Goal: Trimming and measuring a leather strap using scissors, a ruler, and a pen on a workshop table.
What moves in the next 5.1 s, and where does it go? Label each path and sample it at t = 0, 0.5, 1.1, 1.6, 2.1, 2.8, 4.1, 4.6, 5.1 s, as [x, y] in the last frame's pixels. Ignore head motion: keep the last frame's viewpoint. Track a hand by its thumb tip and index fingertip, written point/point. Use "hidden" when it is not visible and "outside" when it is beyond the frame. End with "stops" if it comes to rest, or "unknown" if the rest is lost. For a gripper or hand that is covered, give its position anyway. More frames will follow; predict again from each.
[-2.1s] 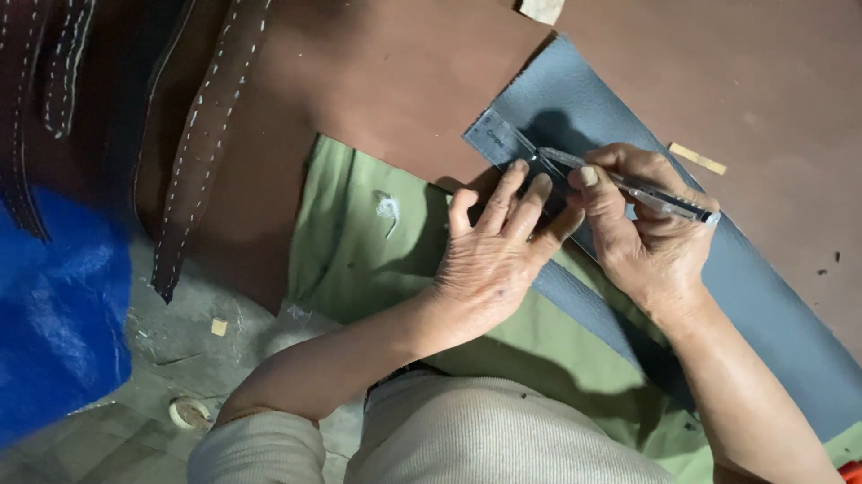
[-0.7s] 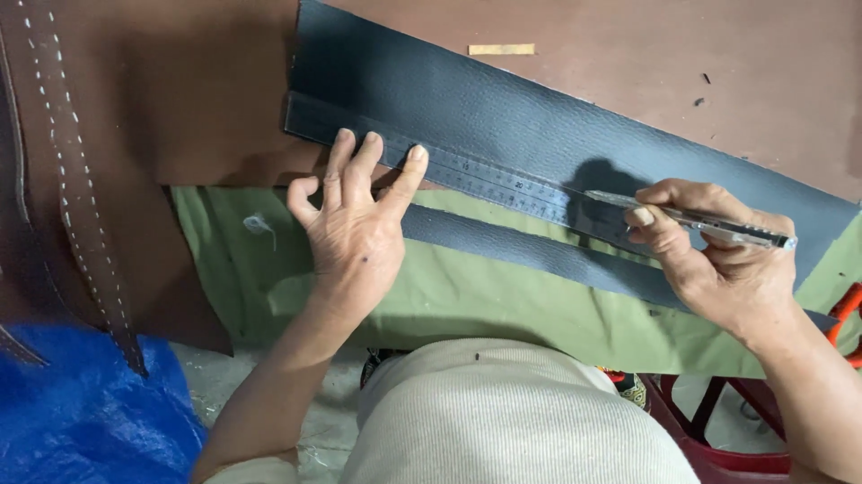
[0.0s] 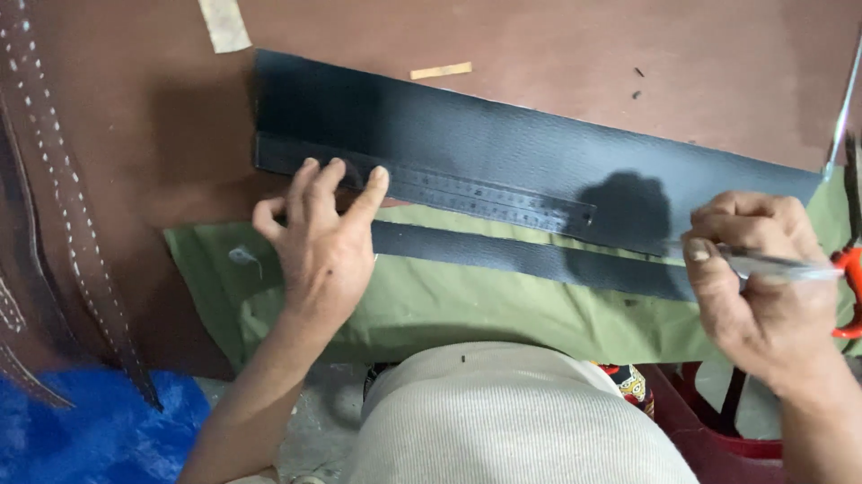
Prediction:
clear ballpoint pen: [757, 261] [590, 250] [653, 262] [856, 274] [842, 283] [831, 272] [821, 269] [810, 267] [764, 265]
transparent plastic ruler: [423, 186] [434, 191] [498, 229] [643, 259] [654, 247] [644, 243] [651, 237] [653, 238] [651, 230]
left hand: [357, 203]/[382, 177] [385, 201]/[388, 179] [416, 209]/[409, 207] [533, 259]/[548, 220] [545, 205]/[558, 214] [540, 201]/[563, 207] [535, 220]/[570, 212] stops
right hand: [692, 243]/[690, 233] [586, 259]/[594, 205] [632, 275]/[636, 267] [780, 275]/[787, 281] [785, 273]/[795, 276] [781, 273]/[789, 269] [783, 264]/[793, 258] [757, 279]/[795, 255] [755, 280]/[768, 255]

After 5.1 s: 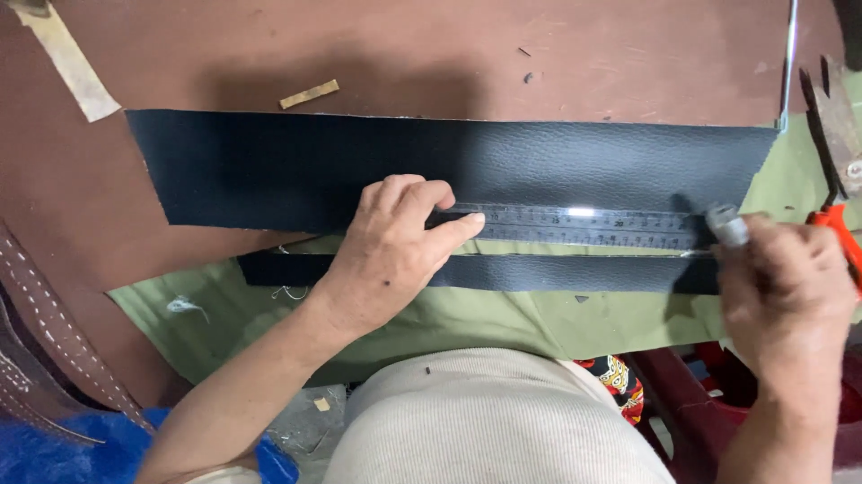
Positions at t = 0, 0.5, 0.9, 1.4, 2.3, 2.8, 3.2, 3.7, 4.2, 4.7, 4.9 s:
clear ballpoint pen: [731, 235] [685, 236] [688, 240] [614, 231] [579, 228] [755, 225] outside [647, 268] [795, 84] outside outside
transparent plastic ruler: [572, 226] [537, 224] [538, 225] [539, 220] [543, 223] [549, 222] [552, 226] [546, 231] outside outside outside
wide black leather piece: [455, 177] [455, 177] [455, 177] [455, 177] [455, 177] [455, 177] [455, 177] [455, 177] [455, 177] [455, 177] [425, 176]
left hand: [448, 228]/[477, 222] [519, 261]/[534, 243] [548, 278]/[572, 232] [548, 282]/[568, 236] [545, 284]/[569, 236] [537, 279]/[579, 234] [536, 275]/[579, 236] [520, 289]/[539, 278] [295, 280]/[295, 264] [163, 248]/[150, 233] [163, 223]/[120, 206]
right hand: [724, 253]/[734, 224] [663, 248]/[692, 218] [683, 254]/[713, 221] [631, 210]/[608, 205] [575, 215]/[575, 198] [700, 209]/[703, 203] outside/[839, 223] [653, 258]/[678, 210] [717, 136]/[723, 134] outside outside

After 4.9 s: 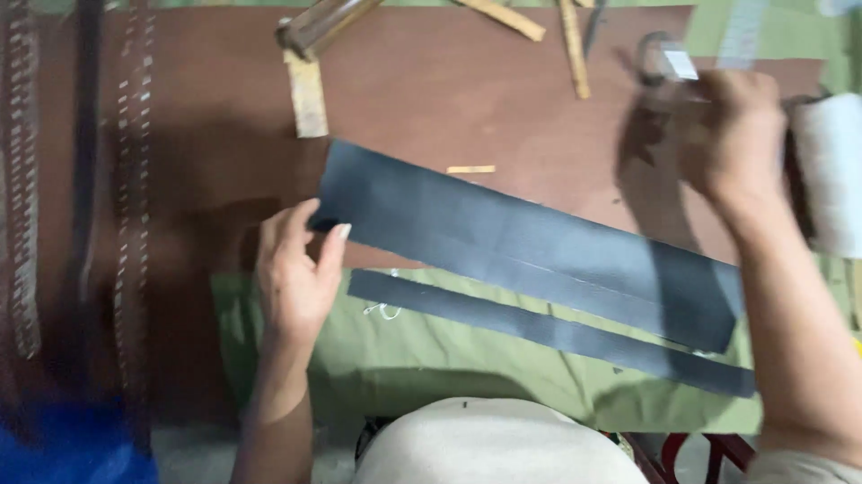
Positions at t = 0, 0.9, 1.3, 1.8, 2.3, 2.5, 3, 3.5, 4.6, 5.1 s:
wide black leather piece: [523, 247] [520, 206] [529, 89] [574, 86] [575, 122] [575, 122] [575, 122] [576, 143] [566, 155] [570, 177]
scissors with orange and yellow handles: [805, 329] [805, 329] [805, 329] [805, 329] [805, 329] [805, 329] [807, 317] [848, 390] [641, 288] [668, 380]
left hand: [339, 225]/[315, 203] [351, 70]/[324, 90] outside [525, 88]/[521, 86] [488, 271]/[472, 273] [513, 287]/[482, 279] [519, 292]/[493, 279] [530, 279]/[510, 279] [540, 284]/[524, 262] [540, 300]/[538, 291]
right hand: [697, 109]/[688, 92] [628, 266]/[634, 243] [656, 295]/[651, 299] [605, 207]/[619, 181] [827, 328]/[837, 321] [834, 375]/[855, 365] [804, 375]/[840, 326] [824, 429]/outside [607, 317]/[631, 288] [679, 411]/[636, 366]

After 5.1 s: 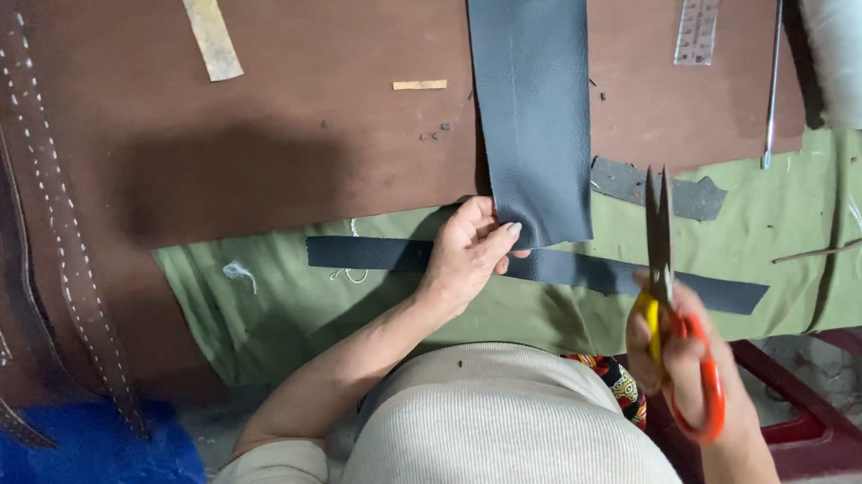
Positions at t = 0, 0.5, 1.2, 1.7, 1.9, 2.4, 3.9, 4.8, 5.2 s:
wide black leather piece: [529, 70] [546, 72] [553, 76] [554, 77] [553, 77] [552, 77] [557, 76] [556, 64] [552, 72]
scissors with orange and yellow handles: [663, 289] [605, 344] [591, 302] [592, 296] [589, 295] [592, 292] [584, 293] stops
left hand: [517, 226]/[515, 216] [541, 232]/[531, 222] [553, 235]/[549, 218] [556, 233]/[548, 218] [557, 233]/[550, 216] [558, 231]/[547, 219] [555, 233]/[541, 225] [551, 217]/[539, 221] [552, 222]/[544, 230]
right hand: [676, 320]/[630, 281] [624, 377]/[577, 352] [619, 334]/[559, 308] [632, 335]/[557, 305] [623, 333]/[557, 306] [656, 335]/[557, 306] [609, 328]/[554, 307] [590, 340]/[556, 306] [593, 317]/[551, 304]

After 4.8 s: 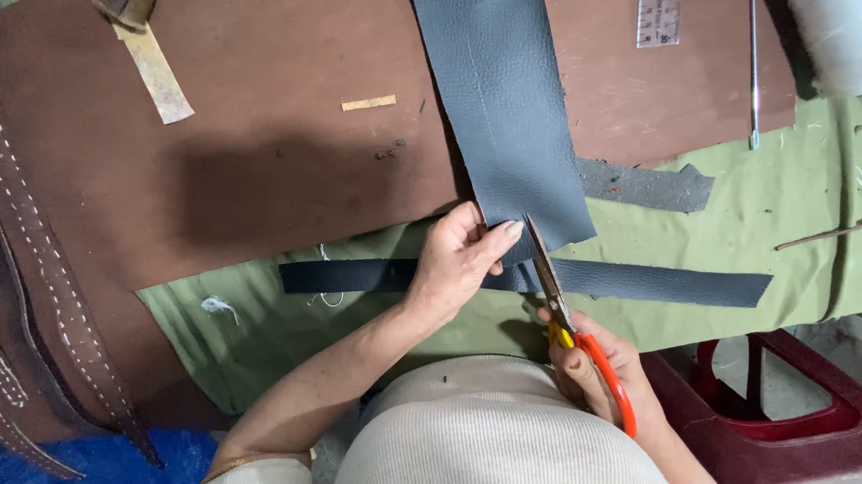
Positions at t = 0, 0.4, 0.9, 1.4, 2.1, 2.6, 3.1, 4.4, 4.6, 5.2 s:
left hand: [518, 228]/[509, 231] [519, 233]/[515, 240] [516, 233]/[512, 241] [519, 238]/[512, 250] [507, 217]/[501, 234] [507, 219]/[499, 237] [509, 224]/[501, 240] [509, 224]/[489, 243] [507, 224]/[491, 243] [515, 224]/[480, 244]
right hand: [569, 355]/[538, 317] [574, 328]/[534, 314] [562, 347]/[531, 318] [580, 323]/[531, 310] [572, 331]/[531, 312] [567, 332]/[527, 315] [556, 331]/[525, 314] [574, 329]/[530, 310] [563, 331]/[528, 311] [551, 339]/[529, 316]

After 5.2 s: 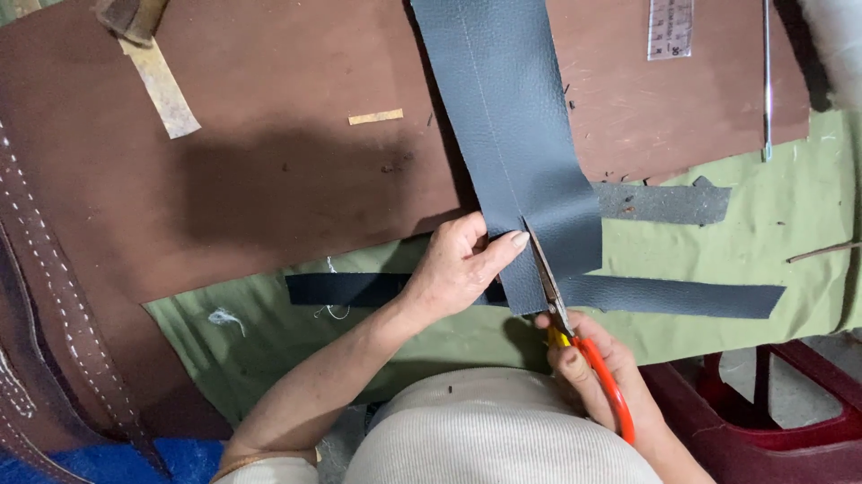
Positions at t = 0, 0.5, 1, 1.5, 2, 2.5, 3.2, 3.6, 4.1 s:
wide black leather piece: [498, 97] [500, 104] [500, 109] [503, 108] [502, 108] [504, 110] stops
left hand: [523, 237]/[488, 257] [526, 244]/[490, 264] [529, 253]/[499, 273] [518, 235]/[484, 252] [524, 241]/[483, 259] [527, 249]/[481, 266] [519, 232]/[484, 254] [520, 233]/[492, 254] [523, 242]/[492, 264]
right hand: [559, 353]/[537, 328] [553, 352]/[535, 331] [563, 344]/[532, 331] [560, 350]/[537, 330] [563, 344]/[537, 344] [570, 334]/[537, 339] [572, 339]/[539, 339] [554, 341]/[543, 349] [560, 339]/[536, 336]

